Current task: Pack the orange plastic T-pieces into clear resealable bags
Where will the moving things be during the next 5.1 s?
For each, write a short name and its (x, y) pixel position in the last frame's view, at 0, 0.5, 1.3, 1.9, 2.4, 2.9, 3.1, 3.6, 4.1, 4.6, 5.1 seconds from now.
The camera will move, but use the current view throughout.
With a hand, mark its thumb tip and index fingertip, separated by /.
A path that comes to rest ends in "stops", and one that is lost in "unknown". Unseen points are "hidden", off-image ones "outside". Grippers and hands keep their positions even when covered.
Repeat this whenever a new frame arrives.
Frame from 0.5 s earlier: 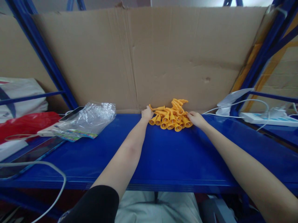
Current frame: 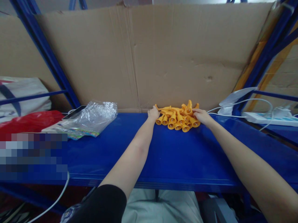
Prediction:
pile of orange plastic T-pieces: (179, 118) (185, 119) stops
right hand: (194, 115)/(188, 111) (200, 111)/(195, 112) (204, 109)/(198, 109) (203, 109)/(198, 110) (203, 109)/(198, 111) (203, 109)/(198, 111) (202, 109)/(198, 110) (202, 108)/(198, 108) (175, 118)/(177, 117) (181, 119)/(181, 115) (184, 115)/(187, 113)

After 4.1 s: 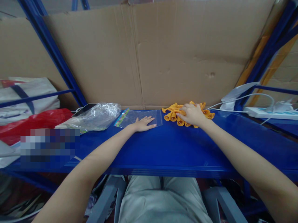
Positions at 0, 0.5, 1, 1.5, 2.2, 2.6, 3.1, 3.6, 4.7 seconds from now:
orange plastic T-piece: hidden hidden (186, 108) (179, 102) (169, 118) (167, 120) (167, 119) (158, 123) (144, 121)
left hand: (156, 125)/(154, 118) (155, 123)/(152, 116) (148, 119)/(143, 115) (148, 120)/(142, 115) (150, 124)/(157, 123) (152, 124)/(156, 125) (155, 124)/(159, 123) (152, 120)/(156, 118) (122, 122)/(122, 123)
right hand: (178, 113)/(179, 112) (184, 115)/(184, 110) (187, 111)/(190, 109) (183, 102)/(184, 98) (173, 119)/(173, 115) (172, 119)/(172, 115) (170, 118)/(172, 115) (161, 124)/(163, 120) (148, 122)/(149, 124)

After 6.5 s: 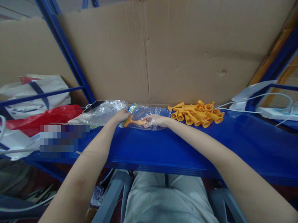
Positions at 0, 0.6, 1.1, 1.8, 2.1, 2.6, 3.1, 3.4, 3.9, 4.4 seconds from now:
orange plastic T-piece: hidden hidden hidden (191, 111) (188, 109) (159, 119) (147, 116) stops
left hand: (130, 113)/(129, 113) (143, 113)/(143, 108) (143, 115)/(145, 110) (143, 115)/(142, 110) (143, 114)/(141, 110) (144, 114)/(143, 111) (139, 108)/(143, 107) (137, 105)/(143, 106) (146, 115)/(145, 112) (145, 113)/(146, 111)
right hand: (144, 127)/(139, 121) (146, 125)/(141, 123) (175, 109)/(172, 110) (196, 115)/(195, 112) (188, 111)/(191, 108) (163, 121)/(161, 120) (149, 119)/(147, 118) (147, 119)/(146, 117) (149, 118)/(147, 112) (150, 119)/(148, 114)

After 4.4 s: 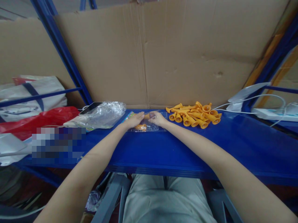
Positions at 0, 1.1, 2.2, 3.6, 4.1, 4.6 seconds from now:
orange plastic T-piece: hidden hidden hidden hidden (189, 114) (181, 112)
left hand: (143, 115)/(144, 113) (133, 107)/(137, 112) (144, 115)/(144, 114) (141, 114)/(143, 113) (140, 114)/(141, 114) unknown
right hand: (149, 120)/(146, 115) (145, 127)/(143, 126) (146, 126)/(144, 119) (191, 115)/(184, 114) (191, 117)/(184, 117) (183, 113)/(180, 112)

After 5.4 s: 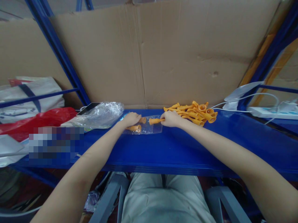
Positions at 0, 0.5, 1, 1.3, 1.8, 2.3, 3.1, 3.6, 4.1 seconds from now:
orange plastic T-piece: (158, 121) (154, 115) (152, 114) (150, 114) (147, 116) (144, 117) (141, 116) (143, 116) (140, 115)
left hand: (140, 115)/(138, 120) (136, 112)/(136, 113) unknown
right hand: (163, 121)/(161, 121) (158, 118)/(156, 118) (155, 116)/(154, 117) (154, 117)/(153, 117) (154, 118)/(152, 117) (154, 121)/(150, 117) (147, 122)/(150, 117) (144, 123)/(140, 123) (150, 120)/(145, 119)

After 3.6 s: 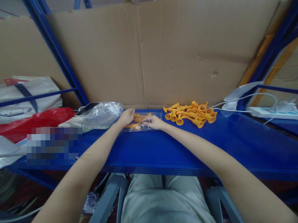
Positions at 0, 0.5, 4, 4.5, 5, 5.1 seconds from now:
orange plastic T-piece: hidden hidden (156, 121) (150, 121) (145, 122) (144, 122)
left hand: (133, 110)/(136, 110) (127, 114)/(128, 109) (135, 114)/(139, 116) (133, 114)/(134, 111) stops
right hand: (143, 124)/(140, 124) (149, 120)/(145, 119) (159, 124)/(157, 124) (151, 124)/(151, 122) (151, 120)/(145, 117) (155, 118)/(149, 116)

